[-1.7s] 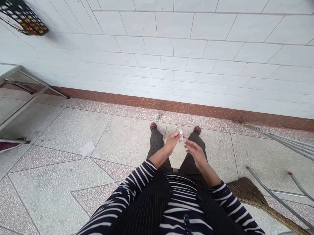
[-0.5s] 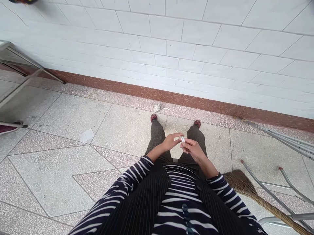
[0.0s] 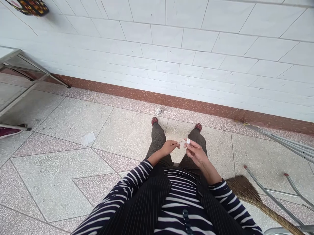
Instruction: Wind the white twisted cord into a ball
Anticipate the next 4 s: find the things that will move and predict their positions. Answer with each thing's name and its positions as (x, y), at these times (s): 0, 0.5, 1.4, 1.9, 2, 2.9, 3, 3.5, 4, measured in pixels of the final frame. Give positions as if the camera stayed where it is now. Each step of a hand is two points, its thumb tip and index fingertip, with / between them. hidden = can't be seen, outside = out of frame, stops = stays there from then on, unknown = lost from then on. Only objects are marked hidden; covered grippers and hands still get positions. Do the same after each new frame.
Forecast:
white twisted cord: (187, 141) (187, 144) (183, 147) (180, 154) (181, 152) (179, 153) (180, 152) (180, 152) (185, 146)
right hand: (187, 144)/(184, 140) (190, 137)/(188, 134) (184, 149)/(182, 152) (180, 154)/(178, 156) (182, 153)/(178, 154) (179, 158)/(180, 161) (181, 154)/(183, 161) (181, 152)/(179, 157) (184, 151)/(180, 145)

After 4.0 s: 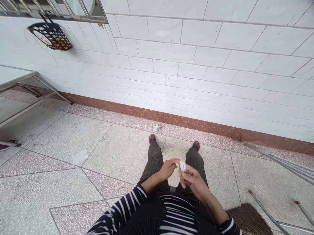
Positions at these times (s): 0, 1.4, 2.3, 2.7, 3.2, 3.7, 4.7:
white twisted cord: (183, 166) (186, 166) (184, 179) (192, 163) (186, 173) (196, 154) (186, 165)
left hand: (178, 165)/(183, 168) (175, 158)/(180, 159) (180, 171)/(181, 175) (179, 169)/(182, 172) (182, 169)/(182, 171) (186, 171)/(182, 176) (178, 174)/(175, 179)
right hand: (182, 172)/(177, 166) (187, 187)/(180, 163) (183, 196)/(177, 180) (196, 182)/(187, 158) (185, 190)/(181, 173) (194, 174)/(192, 149) (185, 185)/(183, 163)

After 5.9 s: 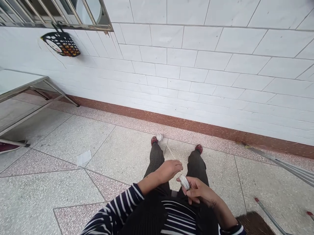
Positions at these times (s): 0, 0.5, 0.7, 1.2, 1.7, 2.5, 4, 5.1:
white twisted cord: (184, 182) (193, 155) (187, 167) (195, 162) (186, 181) (185, 186) (185, 175) (181, 183)
left hand: (182, 170)/(182, 173) (182, 169)/(181, 173) (182, 171)/(182, 173) (182, 168)/(181, 171) (181, 170)/(181, 172) (183, 173)/(182, 175) (177, 166)/(176, 170) (179, 163)/(179, 167)
right hand: (187, 195)/(179, 182) (187, 177)/(189, 151) (186, 186)/(184, 166) (195, 184)/(190, 155) (187, 199)/(181, 184) (186, 205)/(183, 193) (190, 196)/(180, 173) (182, 208)/(174, 180)

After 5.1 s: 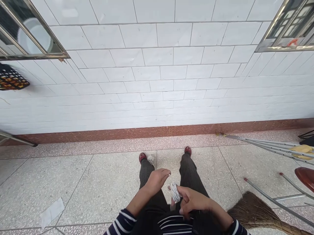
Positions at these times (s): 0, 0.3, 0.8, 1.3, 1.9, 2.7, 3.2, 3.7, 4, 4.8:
white twisted cord: (175, 193) (178, 167) (175, 189) (184, 164) (179, 189) (178, 168) (177, 175) (175, 170) (177, 176) (174, 180)
left hand: (169, 173)/(171, 177) (172, 180)/(172, 186) (172, 177)/(174, 181) (176, 176)/(176, 182) (170, 174)/(173, 175) (167, 169)/(169, 168) (176, 175)/(179, 169) (174, 171)/(174, 167) (177, 176)/(178, 172) (170, 174)/(174, 174)
right hand: (181, 219)/(168, 193) (180, 188)/(173, 163) (175, 210)/(171, 195) (183, 180)/(177, 161) (181, 204)/(173, 193) (181, 181)/(172, 169) (178, 180)/(175, 176) (181, 169)/(178, 161) (177, 175)/(173, 172) (176, 180)/(177, 176)

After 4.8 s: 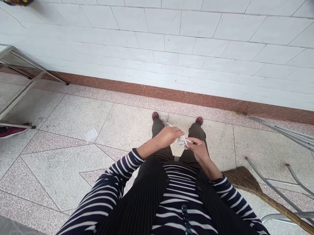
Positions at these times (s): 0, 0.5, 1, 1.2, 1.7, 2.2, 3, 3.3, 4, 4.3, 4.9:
white twisted cord: (183, 141) (187, 140) (195, 131) (190, 139) (199, 129) (190, 152) (197, 143) (204, 130) (190, 142) (191, 146) (181, 153)
left hand: (181, 135)/(184, 136) (188, 133)/(187, 136) (187, 144)/(186, 149) (186, 142)/(186, 143) (190, 137)/(189, 140) (187, 142)/(188, 143) (190, 141)/(193, 141) (191, 137)/(189, 143) (186, 141)/(186, 142) (184, 143)/(187, 145) (183, 149)/(183, 149)
right hand: (186, 142)/(186, 139) (191, 142)/(189, 140) (196, 130)/(199, 130) (188, 139)/(190, 139) (202, 133)/(202, 131) (192, 152)/(192, 149) (200, 145)/(201, 142) (206, 133)/(209, 130) (189, 143)/(189, 139) (192, 150)/(191, 144) (184, 155)/(183, 151)

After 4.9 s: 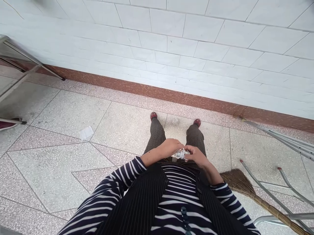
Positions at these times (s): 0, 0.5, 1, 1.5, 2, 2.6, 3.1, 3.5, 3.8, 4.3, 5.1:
white twisted cord: (180, 154) (192, 138) (208, 135) (182, 157) (203, 147) (212, 145) (220, 143) (220, 141) (197, 130) stops
left hand: (182, 150)/(181, 150) (189, 146)/(187, 152) (182, 148)/(178, 153) (181, 147)/(182, 149) (180, 139)/(179, 142) (189, 91)/(190, 96) (197, 86)/(197, 90) (186, 107)/(187, 109) (190, 133)/(194, 125) (187, 143)/(184, 148) (180, 143)/(181, 147)
right hand: (183, 156)/(182, 152) (193, 141)/(195, 139) (208, 137)/(212, 134) (190, 147)/(189, 142) (204, 151)/(202, 143) (215, 152)/(214, 141) (221, 152)/(221, 137) (222, 148)/(221, 135) (200, 134)/(200, 130) (198, 132)/(200, 129) (198, 131)/(198, 128)

